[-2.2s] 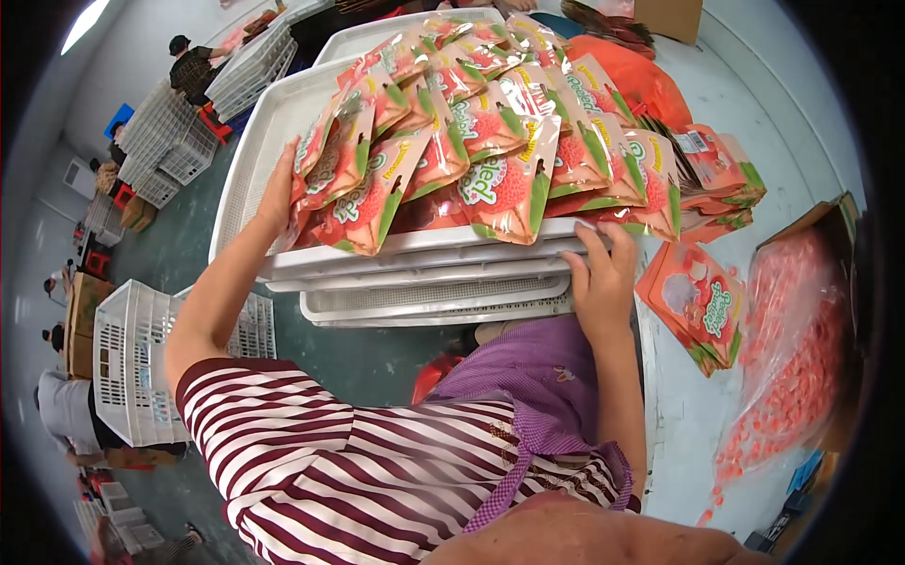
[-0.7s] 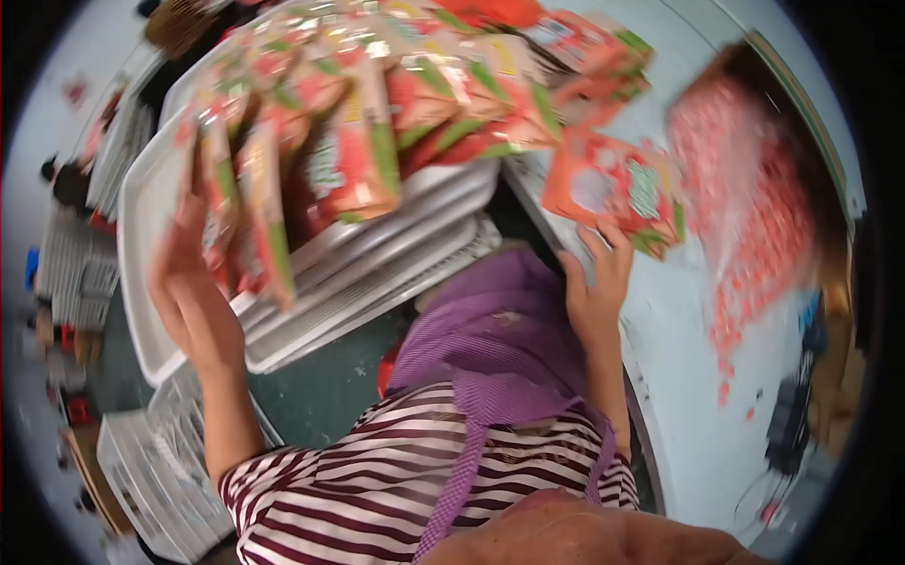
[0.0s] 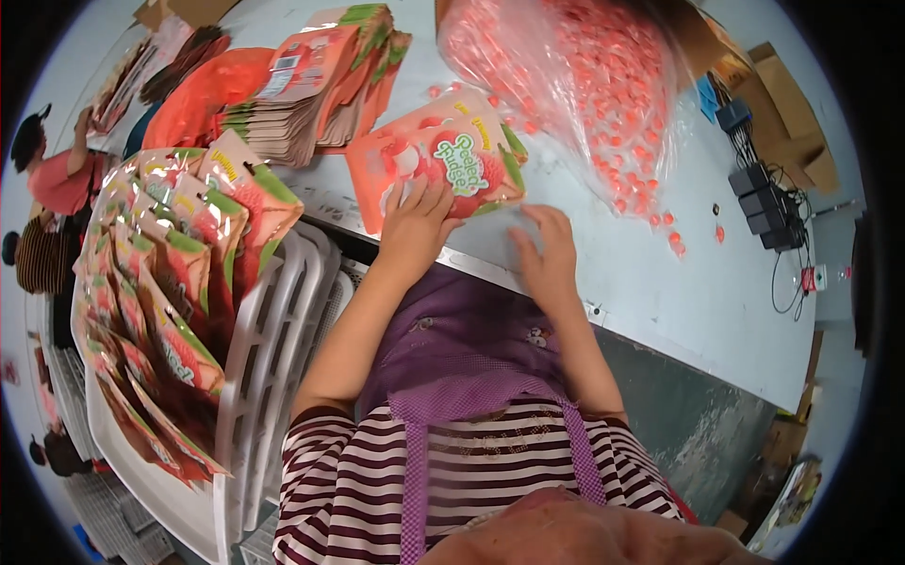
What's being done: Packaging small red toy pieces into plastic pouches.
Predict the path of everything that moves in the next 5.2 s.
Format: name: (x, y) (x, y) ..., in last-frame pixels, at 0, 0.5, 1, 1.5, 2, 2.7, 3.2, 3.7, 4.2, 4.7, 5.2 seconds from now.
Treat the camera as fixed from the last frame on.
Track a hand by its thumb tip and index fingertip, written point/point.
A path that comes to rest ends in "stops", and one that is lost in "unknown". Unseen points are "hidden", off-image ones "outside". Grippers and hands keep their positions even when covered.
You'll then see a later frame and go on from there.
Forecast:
red Peeled Fudge pouch: (433, 167) (434, 194) (419, 227) (425, 223) (402, 241) (459, 242) (449, 230) stops
large clear plastic bag of red pieces: (573, 73) (573, 73) (573, 73) (573, 73) (573, 73) (573, 73) (564, 61) (527, 65) (545, 70) (565, 85) (553, 72)
left hand: (454, 224)/(445, 193) (454, 245)/(443, 214) (439, 275)/(437, 272) (437, 262)/(449, 269) (474, 284)/(472, 272) (456, 294)/(460, 270) (461, 244)/(450, 239) (465, 258)/(453, 250) (465, 251)/(451, 244) (467, 241)/(453, 236) (469, 244)/(455, 237)
right hand: (511, 232)/(518, 208) (487, 217)/(490, 223) (446, 294)/(457, 292) (459, 276)/(471, 276) (489, 272)/(495, 266) (486, 270)/(482, 251) (582, 78)/(600, 62) (585, 21)/(606, 18) (575, 85)/(581, 83) (598, 160)/(603, 154) (516, 25)/(532, 19)

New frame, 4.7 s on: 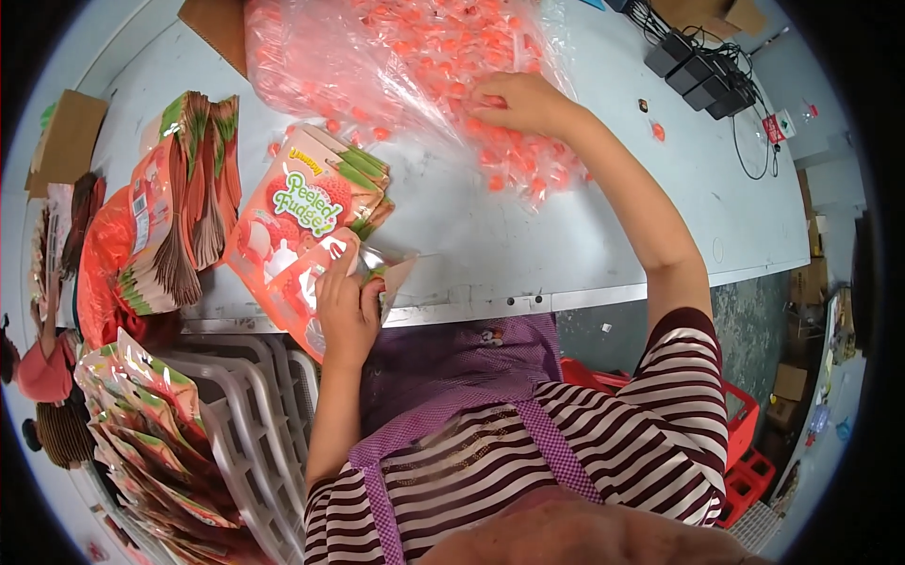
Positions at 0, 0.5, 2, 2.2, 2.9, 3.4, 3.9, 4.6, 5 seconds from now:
large clear plastic bag of red pieces: (396, 64) (379, 55) (350, 69) (342, 58) (362, 60) (339, 83) stops
right hand: (479, 120)/(485, 108) (310, 32)/(334, 8) (357, 123)/(348, 107) (353, 129)/(347, 110) (394, 128)/(384, 105) (485, 243)/(485, 210) (455, 274)/(453, 244) (503, 268)/(512, 232) (460, 260)/(468, 217)

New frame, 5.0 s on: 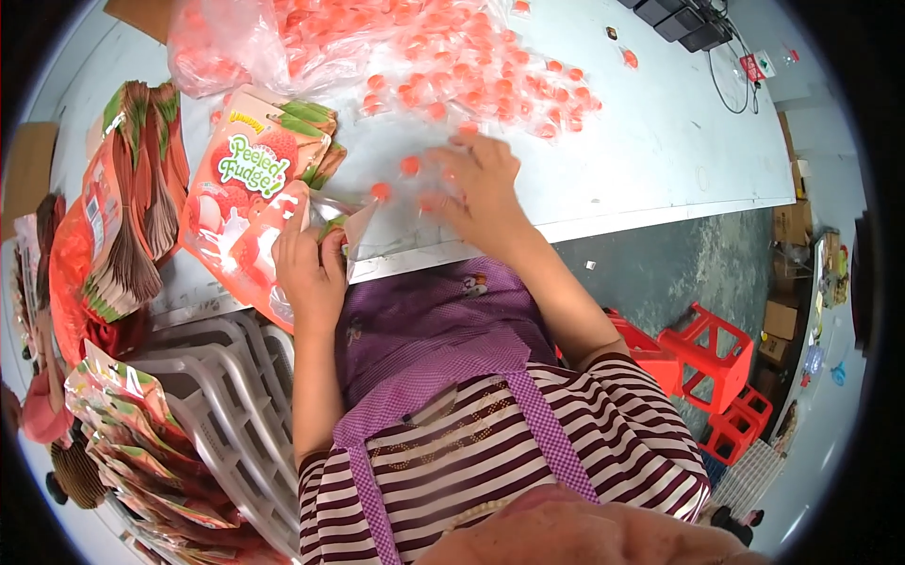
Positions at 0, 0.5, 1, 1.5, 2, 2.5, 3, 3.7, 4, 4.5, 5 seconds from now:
right hand: (424, 200)/(427, 154) (429, 167)/(432, 124) (386, 170)/(387, 132) (371, 128)/(368, 100) (422, 116)/(409, 93) (409, 158)/(382, 126) (414, 124)/(400, 96) (458, 122)/(453, 104) (482, 118)/(475, 99) (472, 104)/(472, 81) (479, 95)/(481, 80)

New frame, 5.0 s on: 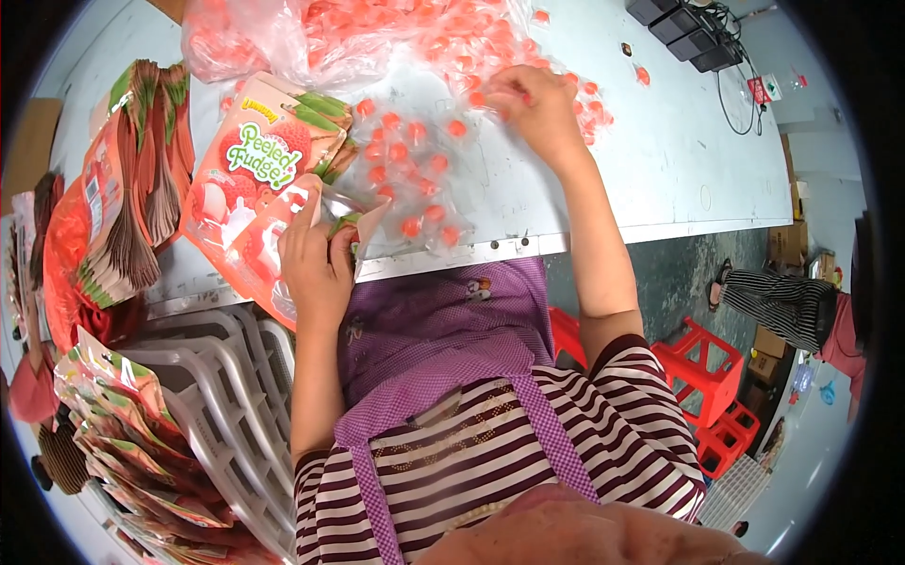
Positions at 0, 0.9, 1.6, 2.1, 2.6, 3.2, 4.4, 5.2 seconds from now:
red Peeled Fudge pouch: (305, 246) (305, 247) (302, 247) (303, 246) (303, 246) hidden (310, 238) (326, 226)
handful of wrapped red pieces: (397, 155) (397, 155) (397, 155) (397, 155) (397, 155) (397, 155) (379, 151) (360, 166)
right hand: (495, 101)/(498, 87) (524, 120)/(523, 102) (486, 145)/(486, 125) (477, 140)/(454, 115) (451, 158)/(452, 118) (421, 132)/(417, 98) (383, 166)/(380, 152) (359, 116)/(337, 128)

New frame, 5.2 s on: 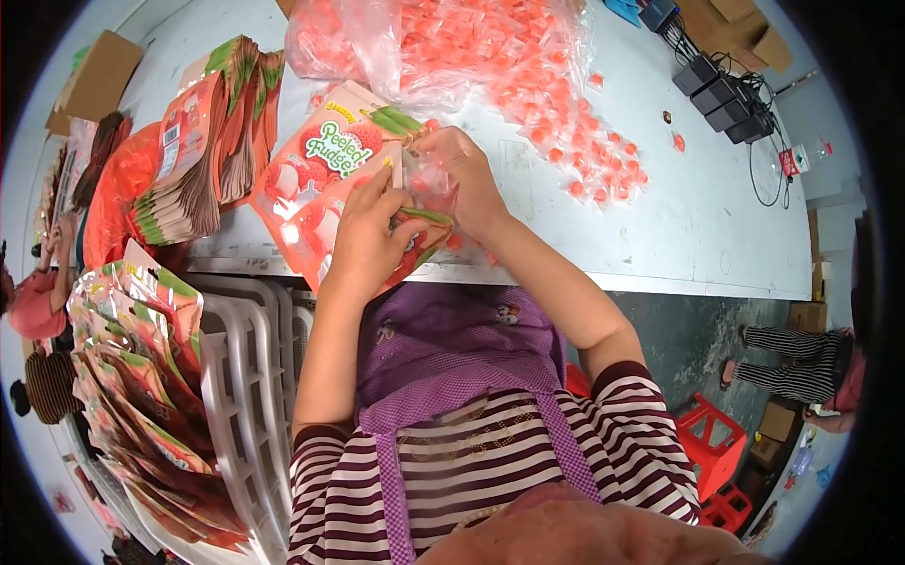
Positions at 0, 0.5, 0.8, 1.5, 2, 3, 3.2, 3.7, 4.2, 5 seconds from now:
red Peeled Fudge pouch: (385, 226) (375, 221) (362, 233) (360, 309) (356, 281) (358, 285) (360, 236) (372, 213) (374, 213) (376, 236)
handful of wrapped red pieces: (430, 177) (416, 174) (390, 195) hidden hidden hidden hidden hidden hidden hidden
handful of wrapped red pieces: hidden hidden hidden (446, 188) (444, 192) (464, 207) (462, 190) (473, 146) (421, 178) (388, 221)
left hand: (414, 226)/(403, 203) (401, 217)/(395, 201) (372, 230)/(364, 220) (353, 324)/(347, 318) (329, 300)/(321, 292) (343, 320)/(327, 326) (350, 271)/(345, 265) (395, 229)/(395, 219) (400, 212)/(399, 202) (380, 235)/(382, 231)
right hand: (434, 137)/(413, 145) (416, 153)/(402, 138) (399, 260)/(382, 213) (406, 345)/(412, 336) (410, 169)/(421, 124) (450, 240)/(430, 198) (443, 209)/(439, 190) (446, 153)/(451, 146) (428, 161)/(422, 153) (391, 247)/(390, 212)

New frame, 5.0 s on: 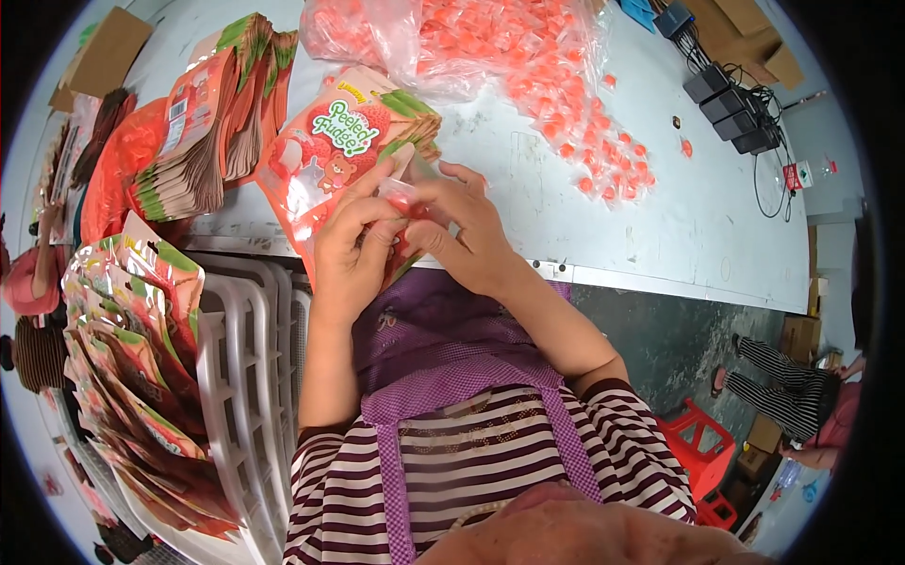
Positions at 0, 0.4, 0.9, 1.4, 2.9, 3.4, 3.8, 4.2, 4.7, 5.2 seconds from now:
red Peeled Fudge pouch: (389, 219) (399, 263) (349, 269) (389, 270) (464, 271) (420, 294) (423, 321) (434, 322) (427, 332) (418, 346)
pair of wrapped red pieces: (492, 215) (492, 215) (492, 215) (459, 200) hidden hidden hidden hidden hidden hidden
left hand: (393, 218)/(395, 214) (382, 254)/(379, 255) (322, 299)/(312, 286) (371, 285)/(366, 277) (434, 330)/(440, 269) (384, 319)/(385, 300) (378, 324)/(367, 311) (401, 335)/(397, 311) (404, 346)/(399, 327) (413, 354)/(408, 338)
right hand: (405, 230)/(405, 195) (396, 319)/(391, 263) (462, 250)/(453, 187) (445, 191)/(459, 190) (472, 306)/(481, 298) (471, 294)/(479, 269) (476, 303)/(486, 289) (462, 320)/(470, 304) (457, 339)/(460, 315) (461, 341)/(458, 333)

